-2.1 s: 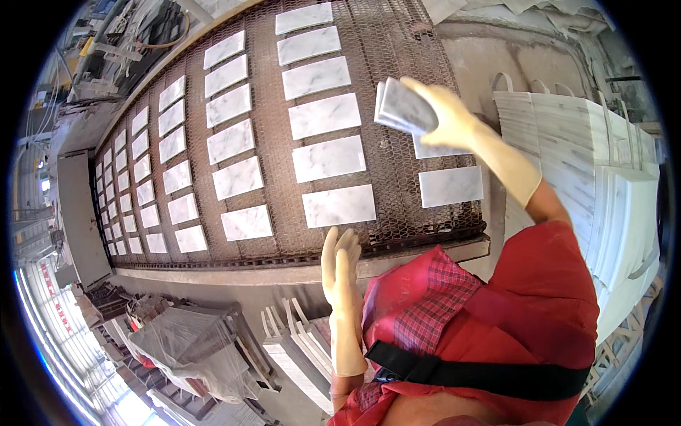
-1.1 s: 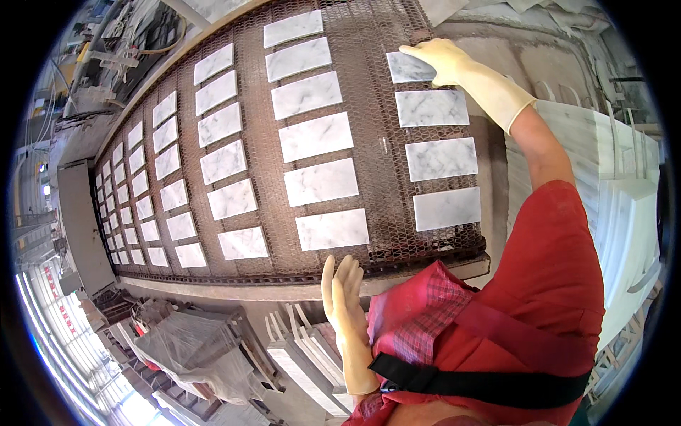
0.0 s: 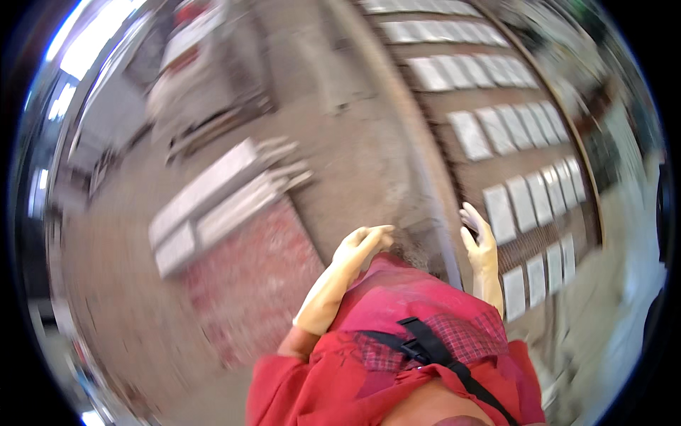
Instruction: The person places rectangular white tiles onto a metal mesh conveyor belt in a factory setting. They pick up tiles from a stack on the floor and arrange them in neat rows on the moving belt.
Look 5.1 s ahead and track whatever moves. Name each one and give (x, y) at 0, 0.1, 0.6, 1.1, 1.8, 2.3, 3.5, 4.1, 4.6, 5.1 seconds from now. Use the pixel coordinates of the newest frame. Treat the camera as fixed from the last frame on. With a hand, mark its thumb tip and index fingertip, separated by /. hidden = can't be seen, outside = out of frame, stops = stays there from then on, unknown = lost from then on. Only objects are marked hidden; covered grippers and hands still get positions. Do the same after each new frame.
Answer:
stack of white marble tiles: hidden hidden hidden hidden hidden (177, 238) (188, 246) (206, 246) (252, 224) (212, 199)
left hand: (377, 231)/(384, 232) (353, 241)/(362, 235) (273, 283)/(280, 272) (241, 219)/(248, 214) (224, 213)/(232, 212) (197, 230)/(202, 233) (188, 224)/(190, 224) (185, 224)/(188, 226) (206, 220)/(213, 226) (211, 200)/(221, 183)
right hand: (462, 230)/(467, 205) (434, 230)/(435, 203) (319, 244)/(295, 226) (288, 176)/(269, 160) (230, 200)/(217, 191) (194, 229)/(179, 222) (196, 235)/(187, 239) (217, 242)/(210, 235) (254, 227)/(268, 214) (215, 201)/(221, 194)

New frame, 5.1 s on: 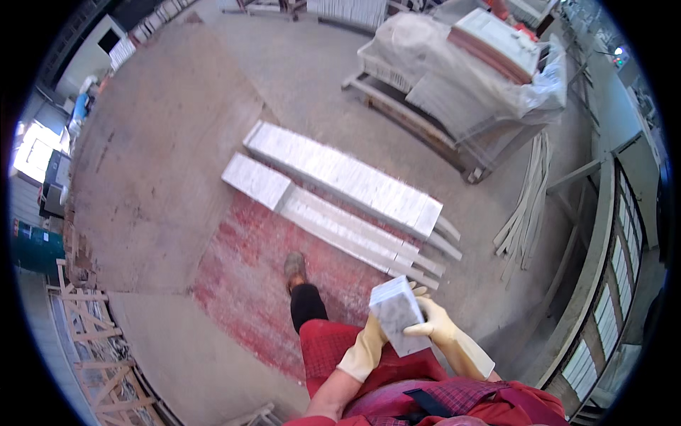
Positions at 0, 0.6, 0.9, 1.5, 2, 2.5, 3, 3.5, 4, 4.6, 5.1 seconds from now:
stack of white marble tiles: (399, 315) (416, 352) (390, 379) (370, 421) outside outside outside outside outside outside outside
left hand: (390, 297)/(413, 288) (407, 342)/(425, 320) (410, 371)/(409, 346) (371, 408)/(387, 388) outside/(453, 423) outside outside outside outside outside outside
right hand: (403, 332)/(404, 302) (422, 360)/(423, 329) (395, 388)/(402, 350) outside/(393, 408) outside outside outside outside outside outside outside

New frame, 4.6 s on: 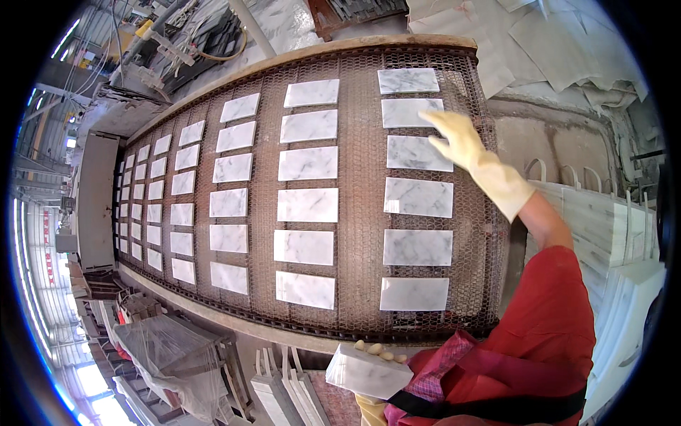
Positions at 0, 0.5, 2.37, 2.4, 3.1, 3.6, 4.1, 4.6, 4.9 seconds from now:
stack of white marble tiles: (368, 373) (363, 368) (370, 378) (369, 378) (371, 376) (374, 378) (378, 379) stops
white marble tile: hidden hidden (436, 356) (447, 347) (489, 283) (488, 286) (498, 262) (493, 244) (494, 243)
left hand: (349, 366)/(358, 346) (334, 358)/(346, 334) (359, 383)/(369, 351) (358, 383)/(366, 350) (354, 379)/(367, 349) (358, 379)/(373, 349) (363, 383)/(375, 352) stops
right hand: (427, 141)/(416, 113) (387, 384)/(362, 348) (440, 372)/(424, 318) (447, 364)/(435, 308) (507, 292)/(488, 261) (507, 295)/(486, 262) (512, 274)/(496, 239) (510, 254)/(490, 221) (509, 254)/(490, 218)

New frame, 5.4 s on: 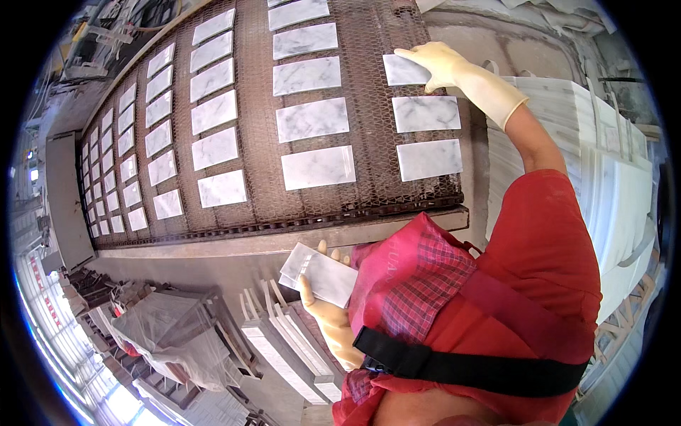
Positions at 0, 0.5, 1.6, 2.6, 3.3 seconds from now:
stack of white marble tiles: (318, 276) (313, 258) (390, 37) (389, 10) (394, 11)
left hand: (298, 279)/(312, 249) (304, 256)/(311, 230) (324, 206)/(317, 192) (328, 214)/(324, 204) (333, 218)/(329, 206)
right hand: (430, 86)/(397, 50) (369, 205)/(329, 160) (406, 67)/(393, 18) (413, 21)/outside (422, 21)/(417, 3)

